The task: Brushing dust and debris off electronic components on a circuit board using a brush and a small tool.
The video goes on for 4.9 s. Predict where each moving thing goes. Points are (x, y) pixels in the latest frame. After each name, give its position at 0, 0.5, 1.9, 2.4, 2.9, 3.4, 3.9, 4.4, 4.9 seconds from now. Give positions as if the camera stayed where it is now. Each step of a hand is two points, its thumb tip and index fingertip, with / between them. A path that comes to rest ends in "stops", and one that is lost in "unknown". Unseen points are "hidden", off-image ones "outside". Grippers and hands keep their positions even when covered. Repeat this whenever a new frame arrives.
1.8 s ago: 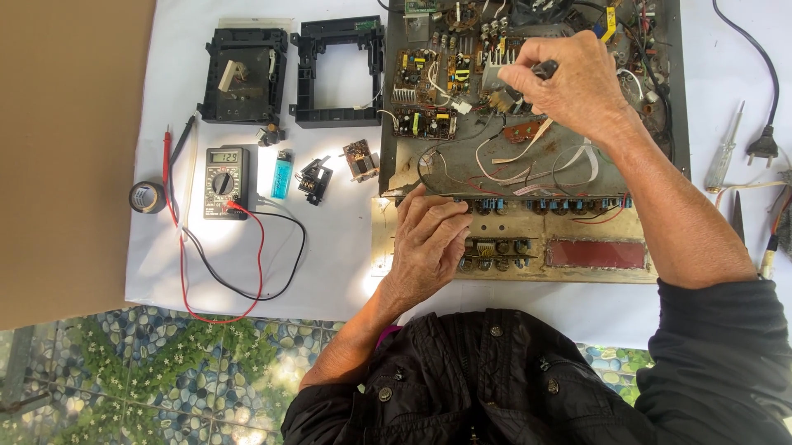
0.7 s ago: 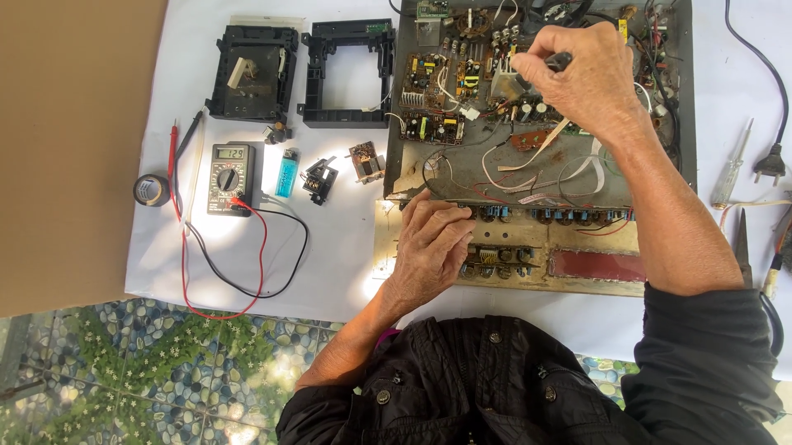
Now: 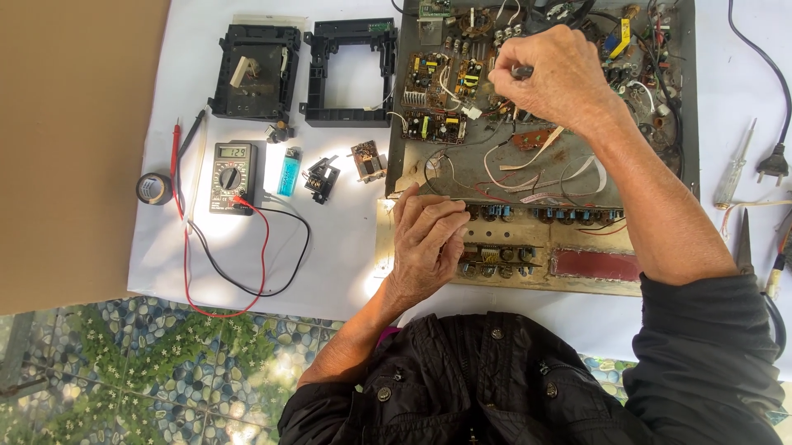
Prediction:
small paintbrush with black handle: (512, 75) (500, 80) (490, 56) (500, 66) (518, 80) (535, 92) (531, 100) (568, 99) (572, 101)
left hand: (463, 224)/(468, 217) (462, 224)/(467, 217) (455, 226)/(460, 220) (461, 226)/(465, 223) (473, 226)/(477, 220) (490, 218)/(491, 207) (469, 194)/(470, 176) (468, 149)/(465, 148) (467, 145)/(463, 136)
right hand: (498, 73)/(500, 84) (485, 77)/(489, 88) (478, 50)/(478, 59) (488, 62)/(490, 70) (507, 65)/(503, 81) (523, 79)/(519, 93) (515, 83)/(519, 101) (562, 74)/(560, 94) (566, 79)/(567, 98)

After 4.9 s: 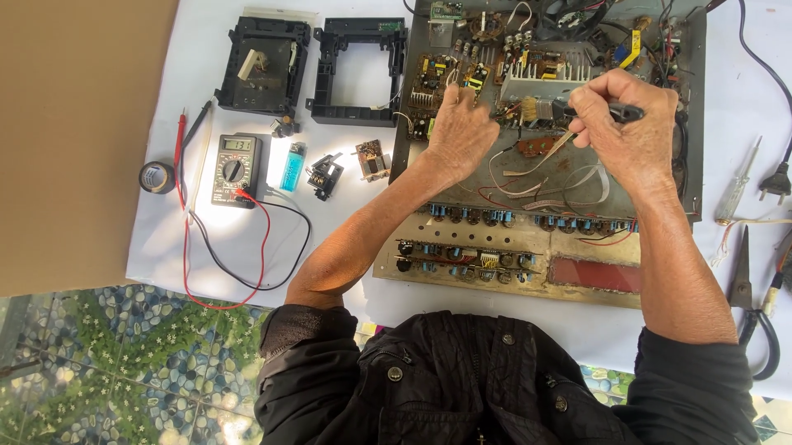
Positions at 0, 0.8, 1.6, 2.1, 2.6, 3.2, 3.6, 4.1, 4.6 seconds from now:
small paintbrush with black handle: (579, 111) (535, 121) (529, 137) (551, 128) (567, 122) (576, 123) (600, 122) outside (784, 226)
left hand: (472, 149)/(469, 139) (461, 127)/(471, 116) (455, 132)/(466, 130) (454, 134)/(465, 130) (460, 132)/(468, 130) (484, 159)/(489, 151) (483, 163)/(487, 155) (504, 152)/(494, 145) (495, 237)/(480, 218)
right hand: (574, 89)/(574, 108) (530, 101)/(530, 118) (512, 123)/(514, 134) (545, 101)/(547, 125) (548, 95)/(550, 111) (550, 104)/(551, 119) (565, 105)/(569, 118) outside (728, 217)/(736, 207)

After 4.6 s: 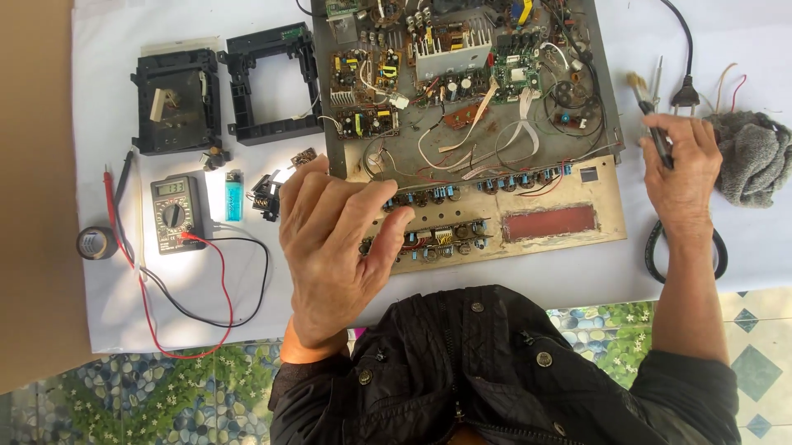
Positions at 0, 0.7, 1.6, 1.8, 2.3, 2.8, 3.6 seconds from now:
small paintbrush with black handle: (653, 124) (630, 196) (630, 196) (630, 196) (630, 196) (630, 196) hidden
clear tester screwdriver: (656, 94) (656, 94) (760, 162) (703, 213) (682, 222) (718, 215) (543, 73)
left hand: (413, 206)/(395, 192) (425, 247)/(415, 225) (428, 259)/(417, 229) (436, 260)/(424, 234) (442, 265)/(428, 238) (442, 264)/(427, 237) (385, 229)/(367, 208)
right hand: (647, 133)/(650, 122) (692, 220)/(649, 183) (734, 184)/(734, 204) (666, 221)/(702, 227) (664, 244)/(705, 247) (698, 229)/(738, 229) (526, 96)/(529, 59)

